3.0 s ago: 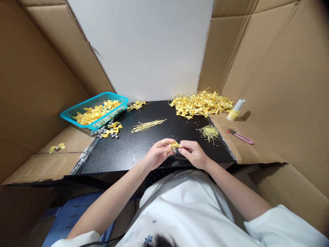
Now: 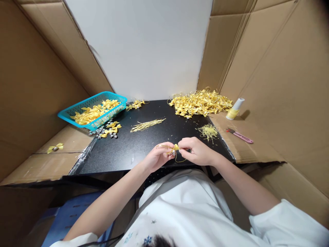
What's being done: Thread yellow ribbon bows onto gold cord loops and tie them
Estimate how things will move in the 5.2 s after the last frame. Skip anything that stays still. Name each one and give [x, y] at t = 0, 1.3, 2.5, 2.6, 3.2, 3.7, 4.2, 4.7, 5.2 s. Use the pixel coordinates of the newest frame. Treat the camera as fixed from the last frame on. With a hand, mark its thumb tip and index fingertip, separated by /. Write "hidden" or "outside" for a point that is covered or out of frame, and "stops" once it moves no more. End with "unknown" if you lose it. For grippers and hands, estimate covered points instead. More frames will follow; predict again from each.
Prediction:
yellow ribbon bow with bell and gold cord loop: [175, 148] [172, 141] [172, 141] [172, 142] [172, 144] [176, 144] [179, 144] stops
needle with yellow thread: [179, 161] [175, 155] [196, 129] [195, 141] [202, 130] hidden hidden hidden hidden
left hand: [172, 151]/[173, 148] [176, 144]/[173, 139] [172, 143]/[172, 141] [172, 144]/[172, 143] [174, 145]/[174, 144] [179, 146]/[177, 144] [180, 148]/[176, 146] [176, 146]/[175, 147] [177, 147]/[175, 147]
right hand: [181, 151]/[189, 155] [173, 142]/[172, 141] [226, 95]/[225, 100] [210, 106]/[211, 111] [247, 94]/[248, 98] [182, 143]/[180, 145] [181, 149]/[182, 152] stops

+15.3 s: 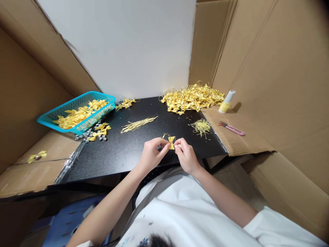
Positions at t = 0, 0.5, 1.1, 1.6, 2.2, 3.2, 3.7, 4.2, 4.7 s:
left hand: [168, 144]/[169, 148] [169, 145]/[169, 149] [171, 145]/[171, 147] [175, 146]/[173, 146] [173, 147]/[173, 147] [172, 143]/[171, 146] stops

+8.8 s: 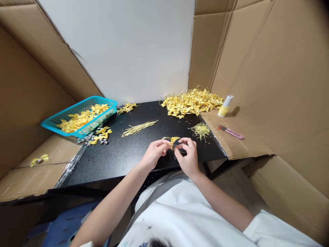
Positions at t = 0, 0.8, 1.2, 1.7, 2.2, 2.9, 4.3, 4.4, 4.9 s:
yellow ribbon bow with bell and gold cord loop: [174, 141] [174, 142] [168, 144] [172, 145] [171, 146] [172, 140] [170, 139] [169, 139] [168, 137]
needle with yellow thread: hidden [185, 150] [181, 146] [175, 141] [179, 137] [187, 131] [181, 121] [179, 121] [172, 123]
left hand: [171, 145]/[170, 147] [172, 145]/[170, 147] [170, 148]/[169, 151] [172, 146]/[169, 149] [172, 144]/[170, 148] [169, 143]/[168, 145] [167, 140]/[166, 143] [167, 140]/[165, 142] [165, 138]/[162, 135]
right hand: [177, 148]/[176, 152] [178, 148]/[177, 151] [172, 145]/[171, 145] [176, 137]/[175, 138] [174, 139]/[177, 140] [204, 121]/[207, 120] [196, 72]/[195, 79] [195, 69]/[194, 76] [178, 80]/[179, 83]

